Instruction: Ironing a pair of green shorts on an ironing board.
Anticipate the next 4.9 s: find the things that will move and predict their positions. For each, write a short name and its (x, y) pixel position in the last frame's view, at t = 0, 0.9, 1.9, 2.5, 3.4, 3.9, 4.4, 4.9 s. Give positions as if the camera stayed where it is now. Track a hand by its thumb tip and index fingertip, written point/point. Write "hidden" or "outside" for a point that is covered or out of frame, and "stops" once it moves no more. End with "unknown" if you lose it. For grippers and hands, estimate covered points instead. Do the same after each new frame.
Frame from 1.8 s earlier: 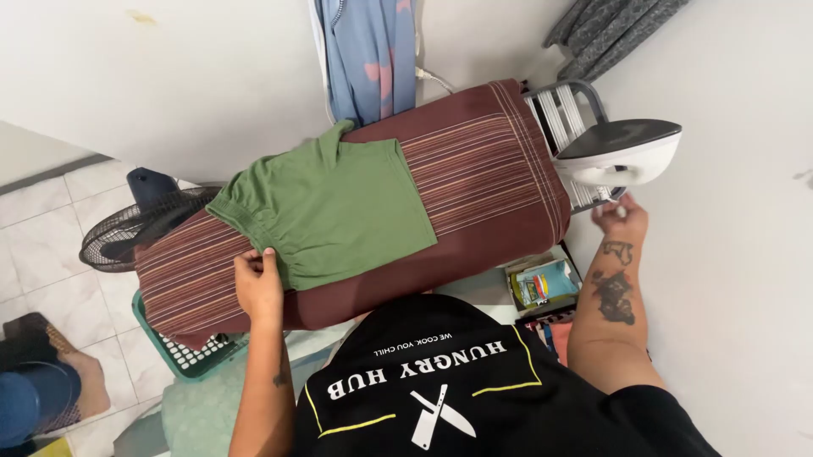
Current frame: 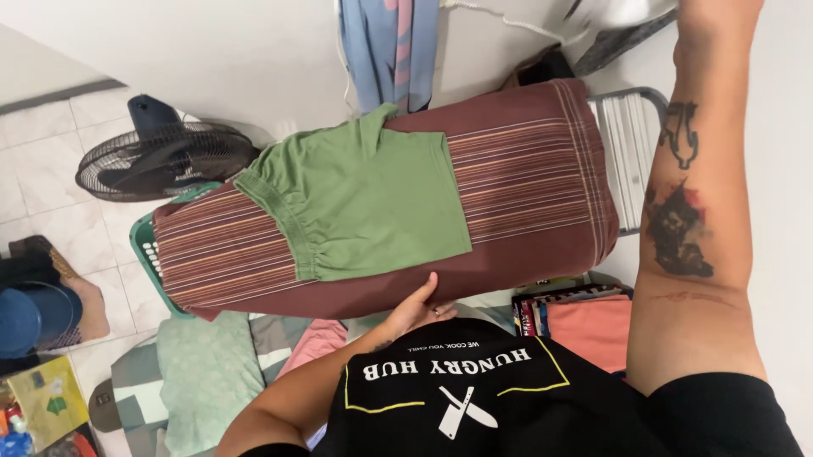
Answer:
green shorts: (356, 201) (356, 201) (332, 222) (328, 220) (341, 217) (365, 202) (375, 194) (375, 197)
white clothes iron: (629, 10) (429, 206) (416, 203) (365, 211) (446, 192) (445, 198) (447, 184) (449, 178)
left hand: (432, 275)/(455, 280) (369, 259)/(368, 254) (290, 222)/(287, 227) (283, 221)/(281, 228) (283, 226)/(278, 232) (376, 137)/(391, 124) (360, 140)/(358, 124) (356, 144)/(351, 134)
right hand: outside (430, 214)/(422, 176) (401, 208)/(382, 185) (352, 217)/(327, 197) (429, 187)/(419, 158) (429, 192)/(421, 160) (431, 177)/(427, 142) (435, 166)/(434, 130)

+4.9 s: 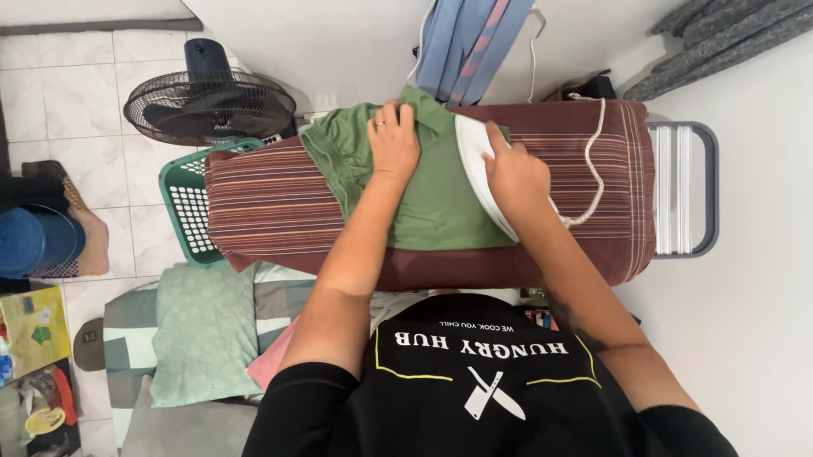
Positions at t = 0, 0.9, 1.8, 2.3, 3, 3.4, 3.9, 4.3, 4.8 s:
green shorts: (419, 175) (399, 175) (399, 178) (389, 170) (386, 173) (392, 172) stops
white clothes iron: (493, 173) (489, 190) (506, 207) (409, 205) (433, 220) (477, 219) (419, 229) (401, 234) (488, 223)
left hand: (408, 121)/(406, 110) (339, 175)/(314, 168) (347, 215)/(340, 218) (338, 220)/(326, 227) (344, 223)/(327, 234) (342, 233)/(324, 238) (336, 237)/(328, 238) (341, 234)/(330, 239) (349, 223)/(341, 230)
right hand: (484, 158)/(492, 123) (480, 190)/(464, 162) (503, 213)/(480, 190) (403, 208)/(380, 183) (430, 226)/(407, 201) (478, 236)/(446, 219) (417, 245)/(386, 228) (397, 245)/(370, 225) (484, 228)/(463, 199)

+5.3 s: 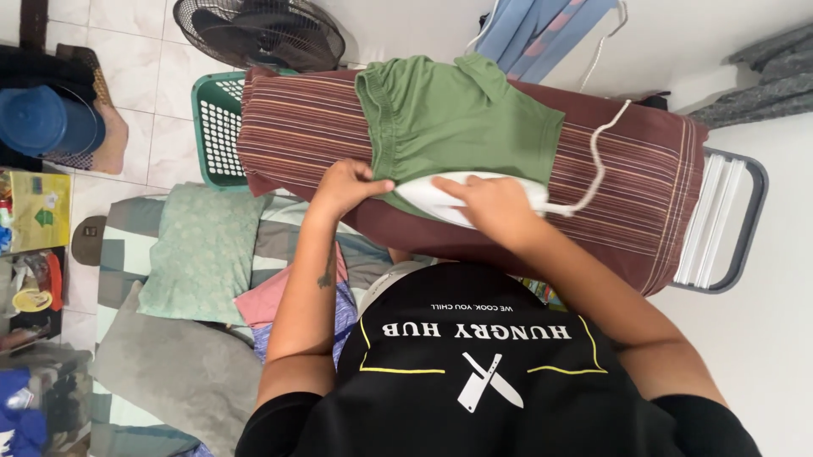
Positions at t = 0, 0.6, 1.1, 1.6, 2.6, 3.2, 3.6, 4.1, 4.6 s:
green shorts: (455, 135) (458, 142) (454, 150) (455, 150) (461, 147) (476, 140) (450, 169) (423, 166) (423, 154)
white clothes iron: (467, 199) (495, 185) (530, 175) (468, 154) (547, 209) (664, 199) stops
left hand: (391, 187)/(374, 186) (389, 153)/(386, 155) (396, 136)/(379, 142) (382, 124)/(380, 130) (383, 123)/(379, 131) (428, 160)/(420, 160) (395, 194)/(379, 188) (361, 129)/(343, 142) (356, 94)/(361, 94)
right hand: (462, 205)/(436, 179) (483, 190)/(469, 160) (519, 174)/(516, 140) (457, 157)/(442, 126) (533, 213)/(524, 179) (560, 187)/(582, 177) (498, 259)/(503, 251) (483, 91)/(482, 93) (464, 45)/(484, 39)

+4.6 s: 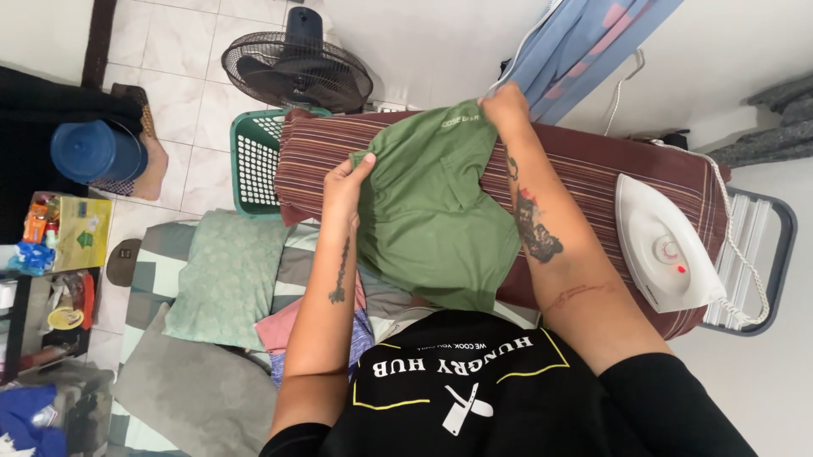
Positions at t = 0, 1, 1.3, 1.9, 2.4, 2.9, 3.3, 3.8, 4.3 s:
green shorts: (434, 206) (449, 179) (448, 215) (426, 227) (469, 221) (467, 225) (460, 226) stops
white clothes iron: (663, 246) (663, 246) (663, 246) (663, 246) (663, 246) (652, 294) (556, 311) (541, 259) (535, 243)
left hand: (370, 156)/(375, 155) (340, 123)/(338, 104) (330, 170)/(311, 157) (451, 124)/(449, 91) (519, 141)/(518, 125) (516, 148)/(499, 138) (512, 141)/(500, 136) stops
right hand: (477, 100)/(497, 94) (644, 172)/(644, 137) (639, 215)/(657, 176) (525, 303)/(529, 316) (582, 286)/(595, 302) (638, 280)/(663, 250) (548, 295)/(556, 258) (538, 242)/(549, 204) (532, 223)/(542, 184)

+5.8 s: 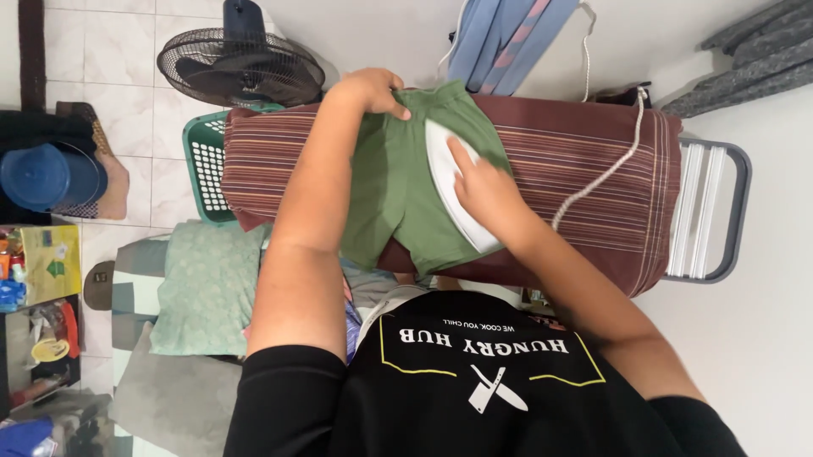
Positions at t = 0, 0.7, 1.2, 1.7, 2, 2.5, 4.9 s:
green shorts: (413, 180) (403, 179) (397, 169) (388, 168) (387, 167) (387, 161) outside
white clothes iron: (462, 185) (453, 203) (483, 247) (458, 231) (465, 246) (458, 237) (612, 199)
left hand: (404, 120)/(397, 92) (380, 105)/(389, 90) (389, 203)/(383, 191) (355, 215)/(353, 206) (350, 210)/(351, 207) (343, 211)/(350, 209) outside
right hand: (457, 180)/(451, 140) (450, 203)/(439, 163) (478, 251)/(456, 217) (459, 238)/(436, 203) (469, 253)/(437, 227) (461, 245)/(422, 224) (693, 27)/(676, 7)

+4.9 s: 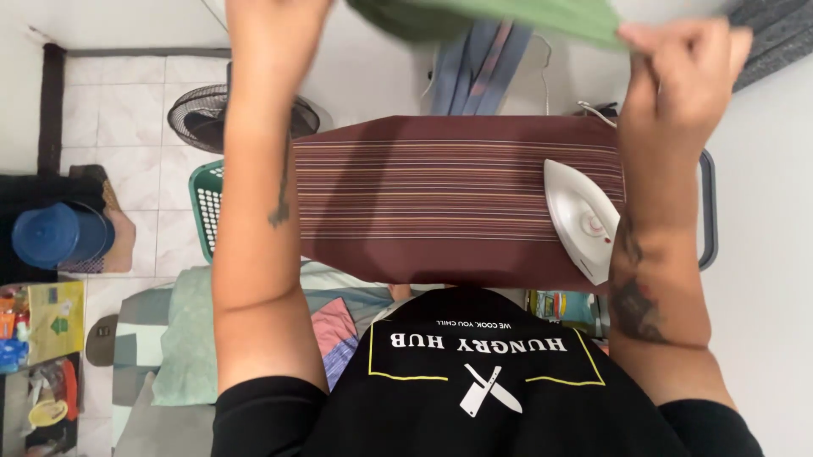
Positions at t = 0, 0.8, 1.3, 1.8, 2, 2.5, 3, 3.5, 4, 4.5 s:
green shorts: (470, 15) (420, 185) (419, 183) (416, 180) (416, 180) (408, 180) (413, 178) (420, 181) (415, 189) (414, 183)
white clothes iron: (586, 222) (573, 228) (505, 241) (431, 244) (480, 248) (435, 238) (441, 220) (449, 218) (502, 215) (419, 210)
left hand: outside (354, 233)/(344, 234) (358, 239)/(343, 240) (350, 246)/(340, 251) (348, 246)/(340, 250) (343, 239)/(338, 241) (348, 208)/(337, 218) (349, 205)/(345, 219) (347, 212)/(346, 211) (343, 202)/(337, 207)
right hand: (641, 60)/(621, 45) (571, 207)/(598, 197) (487, 257)/(507, 235) (409, 264)/(431, 241) (464, 270)/(482, 246) (414, 254)/(435, 230) (422, 236)/(441, 213) (428, 229)/(457, 211) (482, 215)/(507, 194) (394, 219)/(418, 199)

